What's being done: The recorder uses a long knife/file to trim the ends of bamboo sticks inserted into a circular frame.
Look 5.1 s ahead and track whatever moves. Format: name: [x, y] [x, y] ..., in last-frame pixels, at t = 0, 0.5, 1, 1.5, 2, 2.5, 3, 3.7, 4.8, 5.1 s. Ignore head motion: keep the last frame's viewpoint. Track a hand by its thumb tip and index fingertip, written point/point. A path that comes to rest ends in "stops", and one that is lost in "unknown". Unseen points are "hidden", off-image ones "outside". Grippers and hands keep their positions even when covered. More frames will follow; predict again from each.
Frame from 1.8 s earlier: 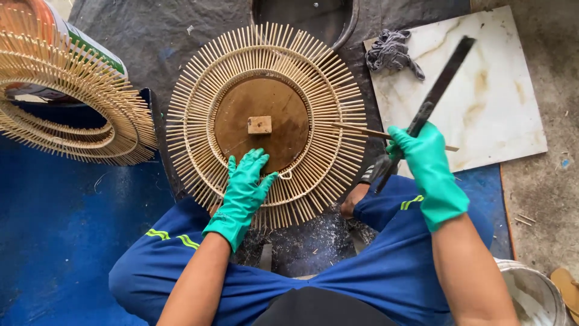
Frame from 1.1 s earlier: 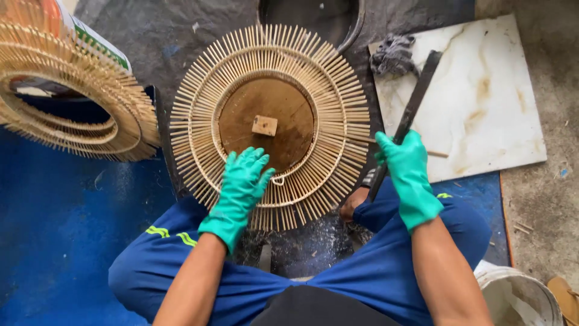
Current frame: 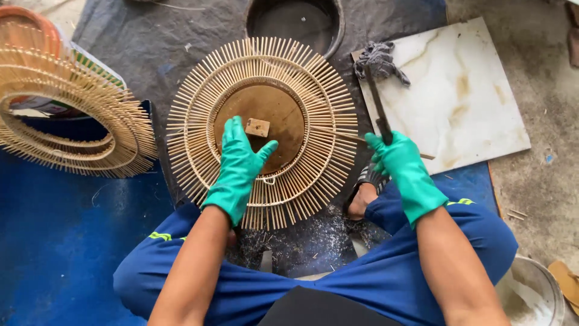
long dark metal cutting blade: [383, 122] [374, 135] [372, 187] [358, 216] [370, 199] [399, 128] [384, 116] [377, 118] [393, 194] [427, 155]
thin flat bamboo measuring stick: [371, 142] [363, 145] [378, 154] [357, 176] [370, 157] [377, 135] [377, 125] [376, 128] [339, 181] [375, 155]
left hand: [276, 146]/[239, 117] [279, 152]/[234, 122] [278, 151]/[234, 121] [277, 152]/[235, 120] [268, 156]/[243, 119] [272, 152]/[245, 113] [273, 153]/[249, 109] [272, 150]/[249, 110] [271, 153]/[245, 112] [267, 152]/[241, 113]
right hand: [367, 137]/[373, 146] [358, 142]/[365, 149] [378, 160]/[349, 173] [352, 194]/[331, 205] [370, 170]/[346, 184] [385, 125]/[384, 140] [367, 119]/[381, 126] [365, 122]/[376, 130] [345, 181]/[341, 173] [368, 151]/[363, 147]

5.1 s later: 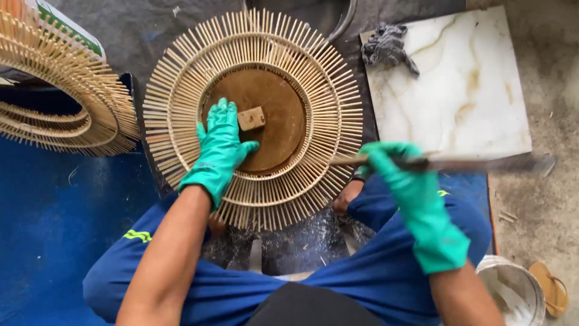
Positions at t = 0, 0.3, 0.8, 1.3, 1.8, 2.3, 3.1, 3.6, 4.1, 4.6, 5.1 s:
circular bamboo stick frame with wooden center disc: [254, 119] [255, 112] [252, 113] [251, 113] [253, 113] [256, 102] [253, 100] [255, 103] [255, 106] [256, 109] [250, 109]
long dark metal cutting blade: [439, 164] [413, 99] [389, 114] [407, 147] [404, 162] [402, 138] [408, 114] [401, 107] [406, 107] [385, 190] [363, 193]
thin flat bamboo measuring stick: [380, 158] [390, 116] [371, 130] [349, 150] [342, 160] [374, 150] [384, 130] [377, 120] [381, 120] [385, 178] [367, 178]
left hand: [259, 144]/[232, 98] [268, 143]/[230, 98] [261, 147]/[230, 97] [269, 144]/[227, 105] [266, 148]/[229, 104] [273, 133]/[231, 94] [259, 136]/[233, 87] [263, 135]/[239, 84] [262, 131]/[238, 83] [270, 127]/[250, 81] [313, 132]/[302, 86]
right hand: [372, 154]/[367, 149] [385, 109]/[391, 113] [368, 125]/[374, 129] [359, 146]/[356, 145] [346, 155]/[344, 153] [373, 145]/[373, 152] [380, 124]/[387, 130] [374, 114]/[379, 118] [378, 114]/[385, 117] [385, 160]/[369, 152] [360, 159]/[340, 156]

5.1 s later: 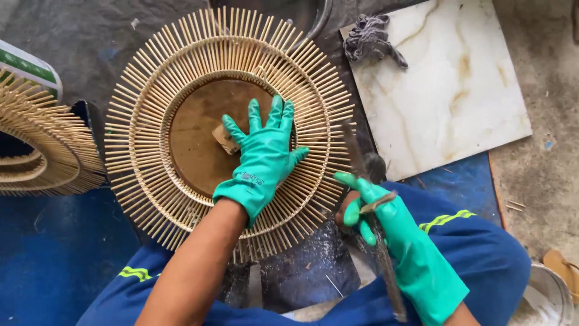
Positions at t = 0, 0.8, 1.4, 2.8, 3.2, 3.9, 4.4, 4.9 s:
long dark metal cutting blade: [375, 222] [447, 124] [395, 117] [400, 208] [404, 112] [375, 238] [367, 242] [399, 195]
thin flat bamboo measuring stick: [376, 204] [393, 131] [375, 136] [392, 209] [381, 129] [372, 203] [364, 209] [388, 178]
left hand: [307, 152]/[287, 101] [283, 157]/[232, 113] [258, 164]/[209, 124] [250, 175]/[216, 122] [255, 166]/[216, 121] [253, 164]/[215, 117] [250, 168]/[217, 117] [240, 172]/[225, 116]
right hand: [366, 185]/[341, 178] [410, 124]/[404, 131] [368, 132]/[384, 131] [393, 188]/[374, 193] [372, 126]/[395, 125] [376, 213]/[350, 215] [365, 214]/[341, 220] [396, 169]/[378, 177]

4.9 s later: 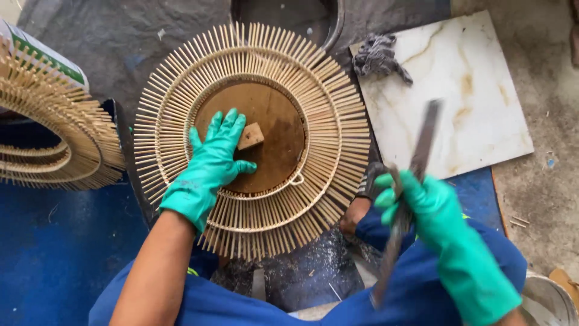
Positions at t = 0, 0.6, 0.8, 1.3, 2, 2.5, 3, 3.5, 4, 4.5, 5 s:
long dark metal cutting blade: [407, 201] [395, 128] [392, 128] [365, 244] [388, 239] [389, 137] [400, 129] [404, 126] [392, 128] [398, 121] [387, 128]
thin flat bamboo measuring stick: [396, 184] [380, 142] [381, 142] [361, 207] [382, 197] [376, 149] [385, 141] [390, 138] [382, 140] [386, 135] [381, 139]
left hand: [252, 172]/[241, 117] [264, 179]/[223, 129] [263, 178]/[224, 129] [263, 174]/[222, 127] [257, 178]/[220, 127] [261, 179]/[225, 129] [250, 183]/[223, 126] [243, 178]/[224, 133] [265, 176]/[225, 125] [257, 175]/[216, 128] [255, 173]/[216, 120]
right hand: [405, 175]/[386, 183] [369, 138]/[390, 141] [371, 138]/[391, 141] [364, 216]/[339, 227] [386, 199]/[360, 210] [366, 144]/[388, 145] [378, 136]/[394, 140] [381, 133]/[396, 138] [371, 136]/[390, 137] [377, 131]/[390, 134] [369, 138]/[388, 138]

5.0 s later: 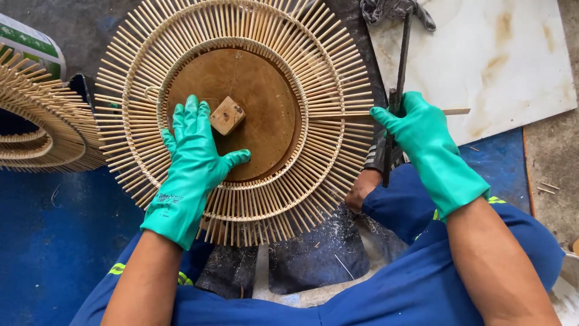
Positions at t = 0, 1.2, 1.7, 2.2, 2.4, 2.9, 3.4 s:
circular bamboo stick frame with wooden center disc: [233, 114] [231, 118] [233, 116] [233, 115] [233, 115] [232, 117] [245, 128]
long dark metal cutting blade: [396, 100] [399, 92] [394, 102] [392, 100] [393, 101] [392, 95] outside
left hand: [247, 159]/[199, 103] [249, 158]/[199, 108] [241, 160]/[204, 101] [249, 155]/[202, 97] [243, 156]/[204, 97] [252, 155]/[207, 100] [232, 187]/[195, 155]
right hand: [374, 113]/[398, 111] [375, 106]/[398, 105] [371, 115]/[394, 118] [370, 113]/[394, 115] [371, 115]/[396, 119] [369, 110]/[393, 110] outside

